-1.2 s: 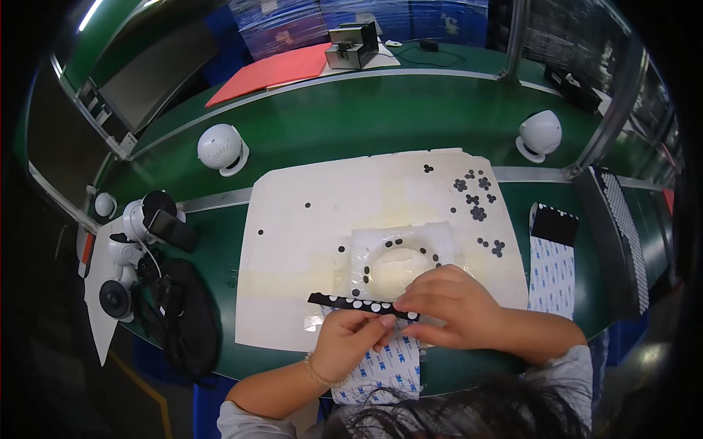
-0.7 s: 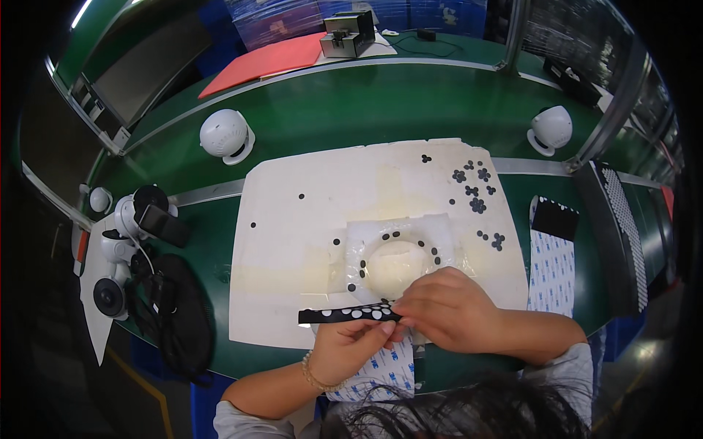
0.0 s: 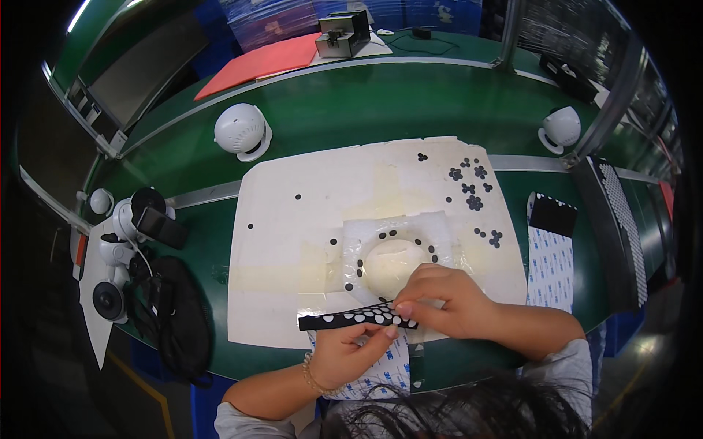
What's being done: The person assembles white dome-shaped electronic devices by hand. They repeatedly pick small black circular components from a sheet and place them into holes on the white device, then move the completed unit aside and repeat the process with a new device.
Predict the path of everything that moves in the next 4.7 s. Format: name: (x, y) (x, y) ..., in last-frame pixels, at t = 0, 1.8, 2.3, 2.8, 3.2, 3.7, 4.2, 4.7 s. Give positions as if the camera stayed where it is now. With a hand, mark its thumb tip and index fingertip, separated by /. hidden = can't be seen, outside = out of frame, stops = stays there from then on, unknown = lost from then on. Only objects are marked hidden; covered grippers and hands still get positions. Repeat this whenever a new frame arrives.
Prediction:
white dome-shaped device: (243, 132) (306, 114) (331, 157) (403, 274) (407, 271) stops
black adhesive dot sheet with printed backing: (368, 349) hidden (398, 361) (395, 363) (399, 360) (384, 369) (378, 367) (385, 363)
left hand: (390, 331)/(393, 329) (404, 349)/(409, 327) (406, 350)/(404, 330) (399, 353)/(395, 335) (391, 349)/(382, 332) (389, 353)/(383, 341) (387, 350)/(386, 335) (383, 349)/(386, 324)
right hand: (405, 313)/(399, 305) (288, 173)/(281, 147) (345, 134)/(322, 80) (442, 247)/(466, 184) (446, 310)/(454, 264) (408, 355)/(388, 341) (405, 373)/(389, 371) (412, 361)/(394, 361)

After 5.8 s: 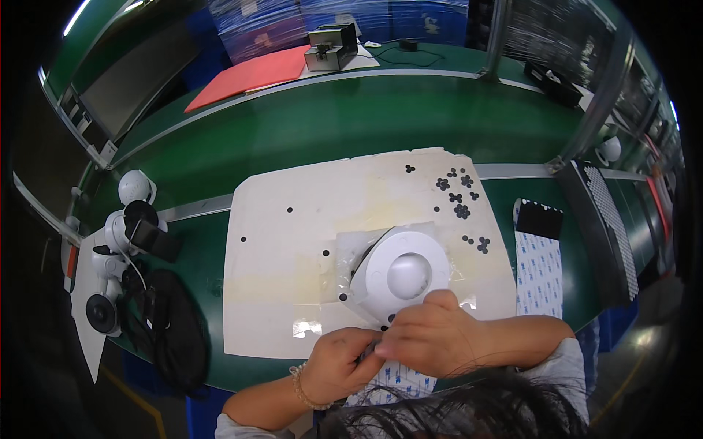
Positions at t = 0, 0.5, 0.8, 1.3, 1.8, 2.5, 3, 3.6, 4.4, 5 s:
white dome-shaped device: (401, 273) (401, 277) (403, 276) (402, 274) (385, 276) (379, 276) (388, 271) (403, 276) stops
black adhesive dot sheet with printed backing: (393, 373) (412, 356) (414, 355) (413, 354) (409, 357) stops
left hand: (381, 354)/(383, 338) (383, 355)/(395, 339) (386, 354)/(397, 342) (386, 352)/(397, 342) (384, 357)/(394, 340) (387, 352)/(393, 342) (386, 350)/(392, 340) (389, 352)/(391, 342) (388, 348)/(386, 341) (393, 346)/(388, 336)
right hand: (400, 355)/(371, 343) (418, 245)/(415, 192) (420, 256)/(410, 203) (426, 257)/(408, 215) (412, 284)/(383, 257) (401, 284)/(373, 250) (411, 313)/(386, 301) (431, 315)/(429, 312) (434, 319)/(429, 310) (432, 342)/(425, 306)

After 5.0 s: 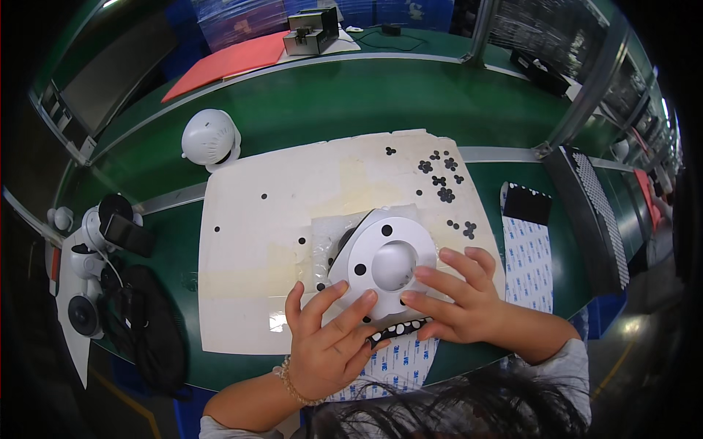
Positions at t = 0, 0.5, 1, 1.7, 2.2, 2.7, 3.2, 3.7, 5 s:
white dome-shaped device: (384, 263) (383, 263) (385, 263) (383, 264) (382, 264) (384, 263) (387, 263) (458, 108) (633, 162)
white dome-shaped device: (211, 139) (211, 139) (211, 139) (211, 139) (211, 139) (211, 139) (211, 139) (211, 139) (379, 258)
black adhesive dot sheet with printed backing: (397, 356) (391, 360) (386, 367) (389, 363) (391, 359) (392, 357) (390, 355) (386, 348) (388, 369)
left hand: (376, 341)/(369, 330) (375, 342)/(372, 331) (374, 346)/(375, 336) (375, 344)/(371, 332) (372, 340)/(368, 330) (371, 339)/(368, 328) (371, 336)/(367, 327) (370, 321)/(363, 317) (370, 370)/(406, 357)
right hand: (418, 336)/(408, 297) (415, 347)/(404, 314) (396, 346)/(390, 338) (435, 281)/(435, 273) (435, 267)/(435, 264) (445, 272)/(447, 249) (420, 258)/(406, 257) (449, 137)/(449, 129) (400, 215)/(397, 204)

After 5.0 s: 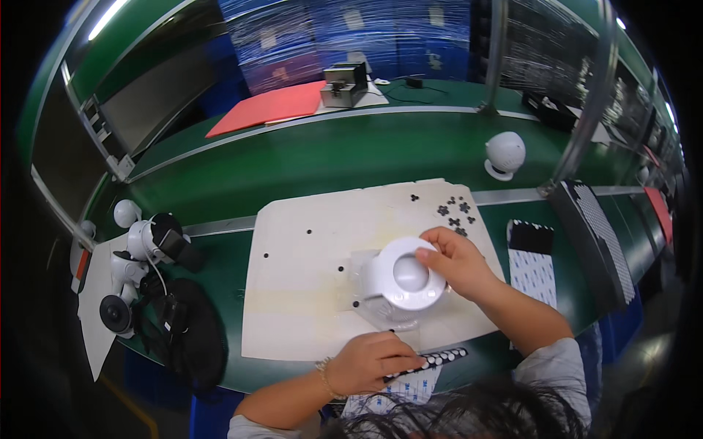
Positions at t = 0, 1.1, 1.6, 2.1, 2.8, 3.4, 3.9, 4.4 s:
black adhesive dot sheet with printed backing: (406, 382) (589, 373) (589, 373) hidden hidden hidden hidden hidden
black dot sheet with white honeycomb pattern: (600, 236) (600, 236) (609, 238) (550, 286) (396, 323) (413, 352) (423, 374) (423, 370)
left hand: (391, 375)/(422, 360) (471, 367)/(491, 352) (447, 363)/(466, 351) (464, 397)/(478, 280) (356, 417)/(361, 328) (332, 418)/(360, 323) (400, 392)/(397, 366) (396, 358)/(407, 336)
right hand: (419, 246)/(417, 239) (620, 333)/(628, 324) (646, 266)/(649, 260) unknown

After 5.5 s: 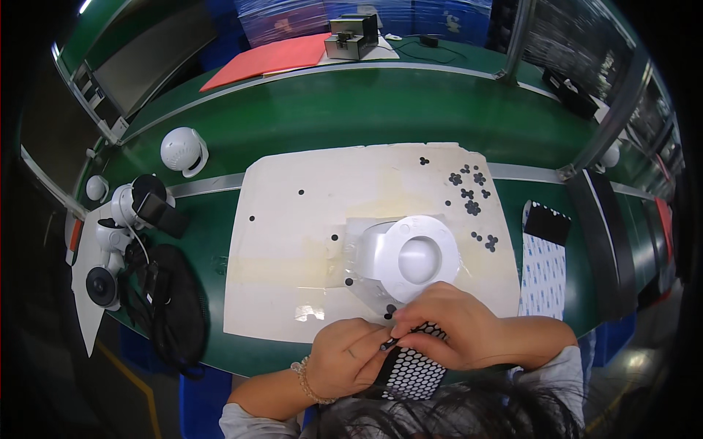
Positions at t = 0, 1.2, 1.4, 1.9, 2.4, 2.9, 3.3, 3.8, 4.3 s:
black dot sheet with white honeycomb pattern: (409, 368) (419, 374) (419, 372) (420, 363) (397, 374) (404, 376) (398, 376) (416, 339) (419, 344)
left hand: (384, 346)/(392, 331) (387, 349)/(405, 333) (388, 351)/(406, 342) (391, 347)/(397, 333) (383, 346)/(389, 331) (391, 348)/(397, 333) (389, 349)/(395, 335) (381, 324)/(383, 308) (384, 334)/(384, 318)
right hand: (408, 346)/(393, 316) (411, 340)/(399, 320) (415, 352)/(398, 325) (437, 340)/(431, 311) (410, 377)/(389, 368) (405, 369)/(378, 350) (413, 385)/(395, 357) (455, 245)/(471, 182) (452, 251)/(473, 185)

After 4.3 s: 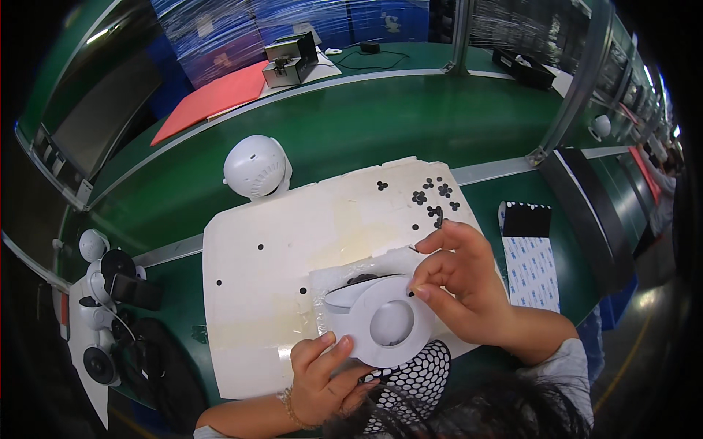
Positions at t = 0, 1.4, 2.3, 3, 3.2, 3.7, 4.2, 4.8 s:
white dome-shaped device: (380, 318) (365, 320) (368, 318) (379, 315) stops
black dot sheet with white honeycomb pattern: (411, 382) (403, 387) (394, 398) (384, 407) (384, 406) (384, 407) (399, 390) (399, 390)
right hand: (425, 294)/(436, 222) (397, 320)/(375, 304) (393, 350)/(393, 348) (392, 379)/(393, 366) (389, 383)/(388, 379) (392, 385)/(393, 385) (429, 340)/(427, 334) (426, 342)/(425, 334)

